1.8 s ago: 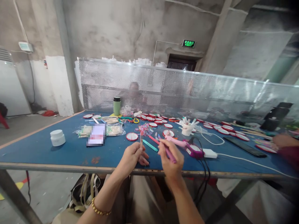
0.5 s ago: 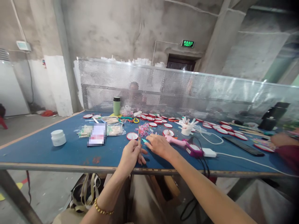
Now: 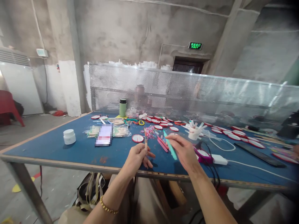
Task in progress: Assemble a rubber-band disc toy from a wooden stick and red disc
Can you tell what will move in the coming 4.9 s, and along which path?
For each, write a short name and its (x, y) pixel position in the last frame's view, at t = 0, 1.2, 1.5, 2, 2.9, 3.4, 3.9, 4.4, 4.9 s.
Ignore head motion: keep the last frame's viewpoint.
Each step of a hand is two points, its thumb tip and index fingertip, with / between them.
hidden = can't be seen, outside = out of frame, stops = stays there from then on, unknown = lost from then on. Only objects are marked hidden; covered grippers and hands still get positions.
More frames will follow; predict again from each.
teal marker pen: (170, 146) (163, 150) (163, 151) (161, 152) (162, 157) stops
left hand: (150, 147)/(149, 150) (151, 147)/(150, 152) (151, 147)/(151, 151) (151, 148)/(151, 152) (153, 151)/(153, 156) stops
right hand: (169, 140)/(165, 137) (157, 144)/(155, 144) (157, 144)/(156, 143) (157, 146)/(155, 146) (157, 150)/(154, 151) stops

